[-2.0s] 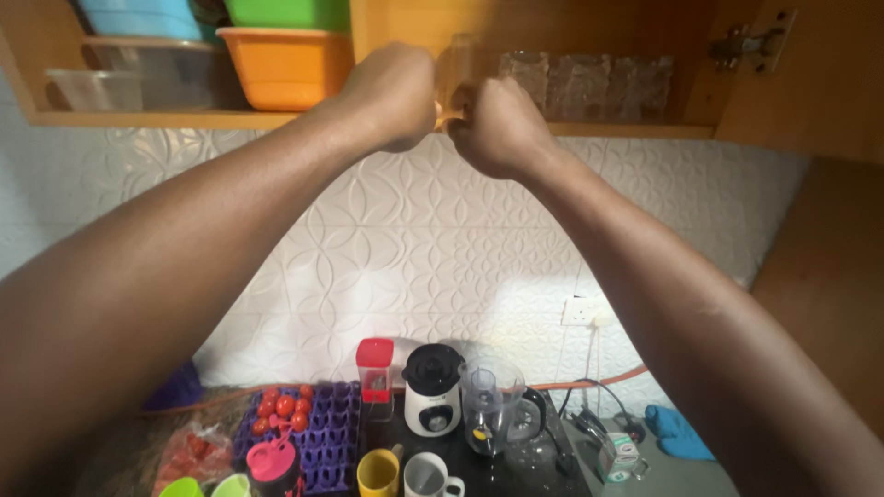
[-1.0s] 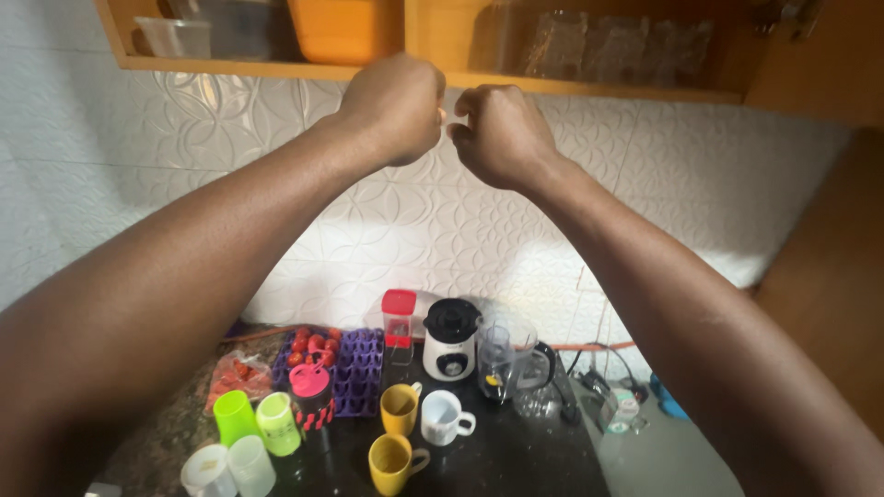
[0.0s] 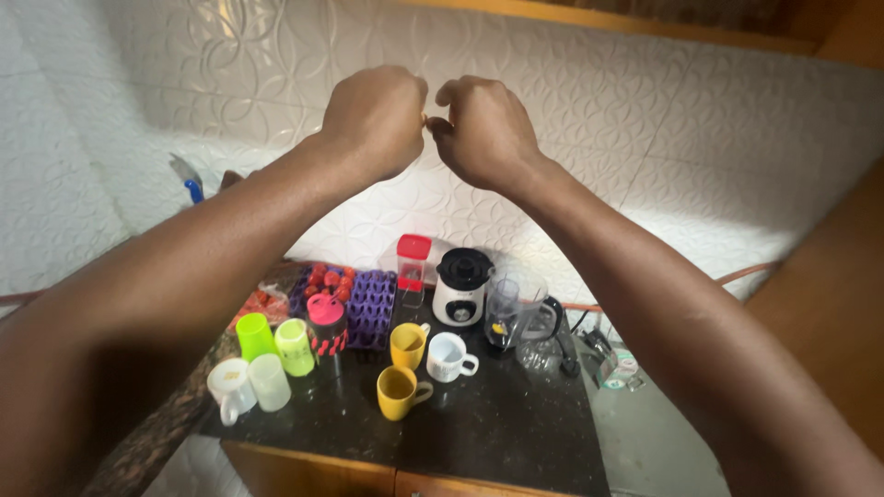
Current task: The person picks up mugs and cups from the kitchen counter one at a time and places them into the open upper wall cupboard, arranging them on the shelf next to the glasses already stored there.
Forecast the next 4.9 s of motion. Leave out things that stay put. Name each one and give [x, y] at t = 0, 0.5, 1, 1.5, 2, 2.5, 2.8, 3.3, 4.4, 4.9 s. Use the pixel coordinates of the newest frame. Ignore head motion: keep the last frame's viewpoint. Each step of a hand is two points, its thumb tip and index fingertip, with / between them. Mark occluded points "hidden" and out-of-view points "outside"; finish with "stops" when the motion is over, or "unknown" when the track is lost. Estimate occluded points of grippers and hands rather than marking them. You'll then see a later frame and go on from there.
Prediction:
left hand: [411, 123]/[408, 116] [394, 158]/[393, 154] [390, 198]/[382, 191] [382, 232]/[372, 227] [376, 252]/[368, 247] [396, 277]/[383, 269] [407, 290]/[395, 286] [422, 317]/[413, 307] [429, 367]/[420, 346] [426, 382]/[421, 340]
right hand: [433, 124]/[443, 103] [413, 161]/[425, 143] [405, 206]/[416, 189] [400, 239]/[406, 220] [396, 256]/[403, 240] [404, 280]/[413, 265] [415, 297]/[425, 285] [434, 317]/[437, 303] [447, 356]/[453, 345] [443, 369]/[450, 361]

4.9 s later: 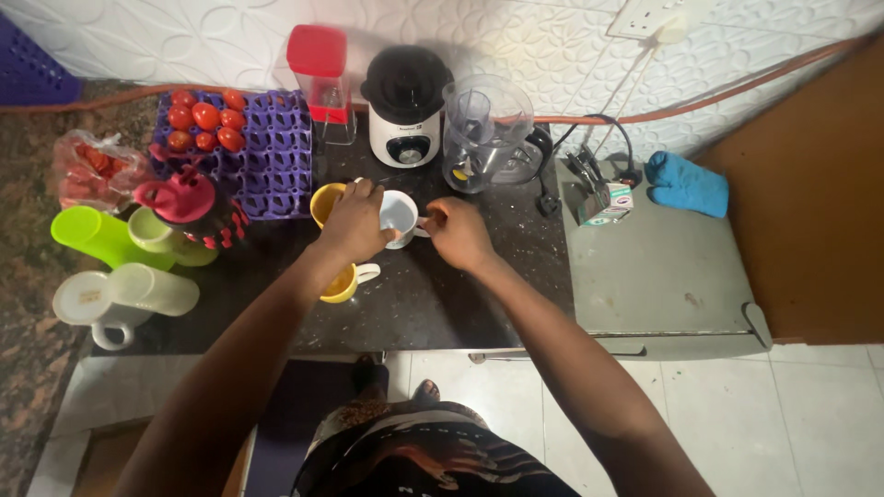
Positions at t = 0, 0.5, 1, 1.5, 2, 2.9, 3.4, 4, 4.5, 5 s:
white mug with black lettering: [396, 220] [394, 212] [403, 215] [419, 212] [408, 218] [429, 265] [436, 256] [363, 242] [383, 230] [313, 257]
left hand: [401, 235]/[385, 183] [397, 252]/[389, 184] [401, 256]/[408, 189] [421, 209]/[395, 177] [407, 232]/[405, 198] [421, 271]/[396, 185] [434, 259]/[385, 195] [385, 236]/[341, 202] [386, 228]/[330, 158] [393, 235]/[357, 135]
right hand: [420, 219]/[427, 206] [427, 224]/[438, 207] [417, 236]/[423, 235] [438, 240]/[438, 244] [446, 245]/[467, 206] [455, 278]/[418, 228] [432, 275]/[445, 192] [392, 252]/[422, 151] [383, 239]/[453, 137] [365, 262]/[424, 141]

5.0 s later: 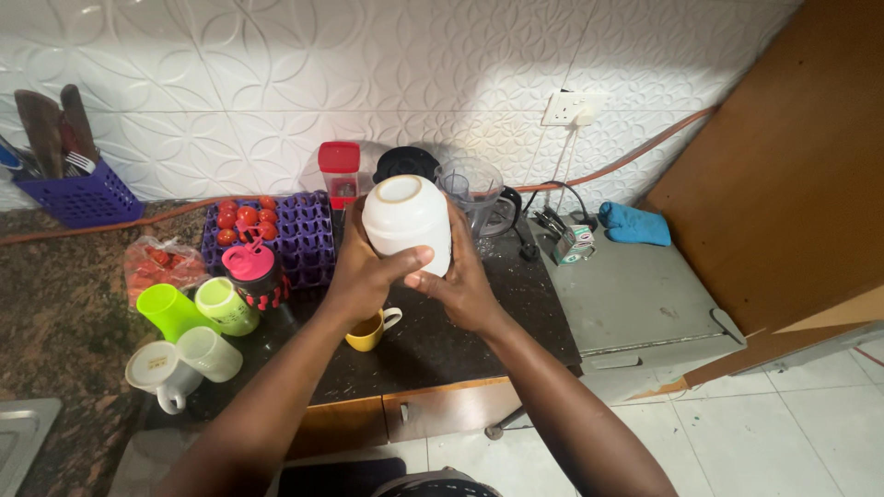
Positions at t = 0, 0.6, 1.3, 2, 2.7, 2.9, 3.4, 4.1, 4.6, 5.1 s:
white mug with black lettering: [407, 225] [412, 184] [460, 91] outside outside outside outside outside outside outside
left hand: [427, 252]/[393, 197] [447, 224]/[382, 146] [502, 137]/[416, 49] [490, 55]/outside outside outside outside outside outside outside
right hand: [407, 279]/[437, 196] [408, 243]/[463, 158] [440, 166]/[508, 56] [428, 80]/outside outside outside outside outside outside outside

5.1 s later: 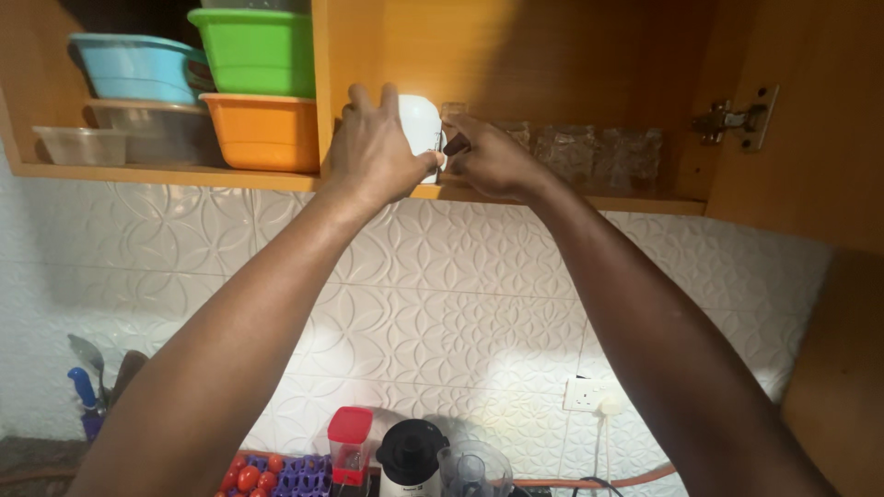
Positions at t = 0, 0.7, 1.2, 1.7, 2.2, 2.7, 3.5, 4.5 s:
left hand: [438, 165]/[389, 103] [419, 166]/[394, 111] [413, 169]/[398, 120] [404, 168]/[397, 122] [410, 165]/[419, 133] [419, 140]/[425, 136] [418, 172]/[438, 171] [423, 169]/[436, 166]
right hand: [446, 166]/[436, 128] [454, 170]/[432, 143] [466, 173]/[437, 147] [466, 179]/[441, 154] [466, 182]/[439, 161] [471, 169]/[430, 173] [467, 173]/[438, 175] [471, 170]/[439, 168]

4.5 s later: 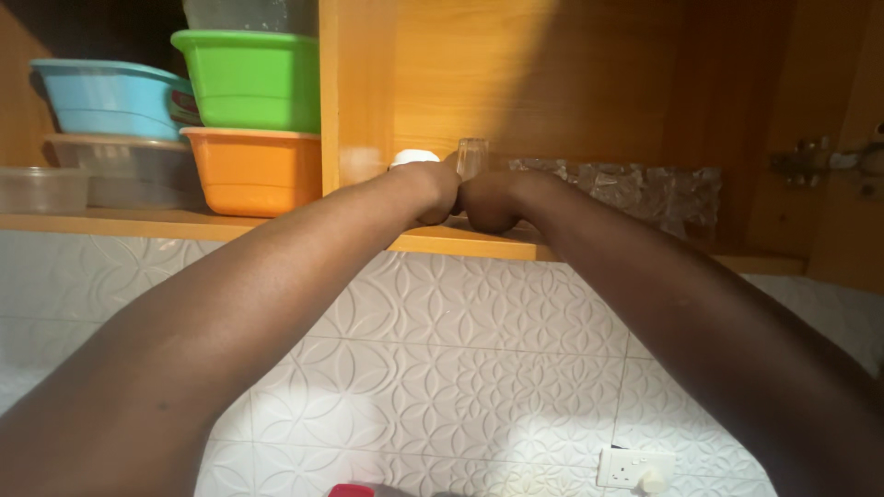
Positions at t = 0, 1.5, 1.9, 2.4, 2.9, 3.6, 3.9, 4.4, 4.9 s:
white mug with black lettering: [416, 166] [429, 192] [429, 192] [429, 192] [429, 192] [429, 192] [429, 192] hidden hidden
left hand: [434, 213]/[448, 209] [437, 200]/[420, 186] [443, 205]/[424, 187] [414, 208]/[417, 198] [374, 232]/[380, 219] [332, 285]/[326, 281] [321, 324]/[302, 325] [300, 375]/[288, 367] [302, 426]/[289, 417]
right hand: [489, 215]/[452, 211] [461, 188]/[459, 183] [460, 190]/[462, 181] [442, 200]/[447, 196] [419, 233]/[420, 222] [382, 294]/[390, 284] [363, 348]/[372, 331] [329, 401]/[337, 377] [333, 455]/[345, 427]

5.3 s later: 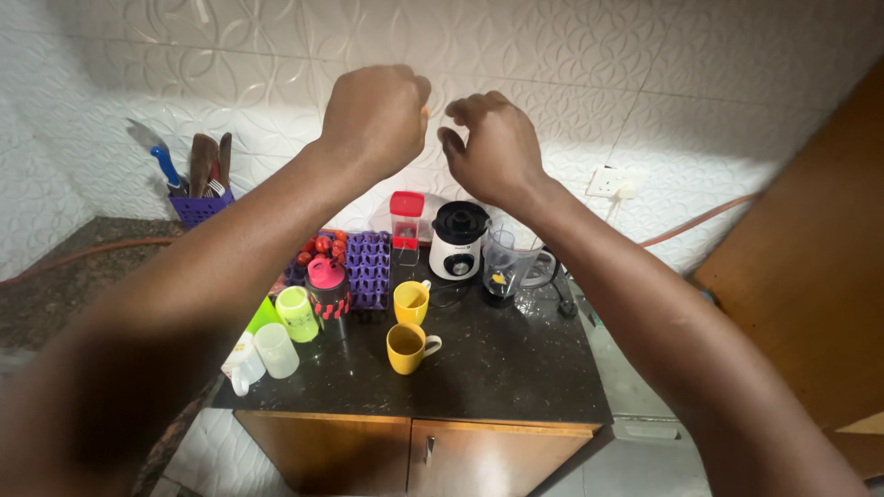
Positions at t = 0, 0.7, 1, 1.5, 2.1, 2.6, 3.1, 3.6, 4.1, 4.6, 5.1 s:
left hand: [422, 113]/[411, 110] [415, 175]/[408, 170] [417, 188]/[408, 185] [416, 208]/[409, 207] [409, 221]/[400, 219] [410, 232]/[404, 229] [410, 254]/[404, 248] [405, 279]/[400, 277] [404, 299]/[399, 291] [403, 304]/[400, 299] [400, 310]/[391, 325]
right hand: [446, 134]/[452, 116] [425, 195]/[429, 177] [427, 207]/[428, 190] [430, 228]/[429, 206] [424, 242]/[424, 225] [424, 252]/[425, 234] [415, 267]/[416, 251] [426, 291]/[427, 275] [426, 305]/[430, 292] [422, 315]/[427, 303] [431, 333]/[439, 332]

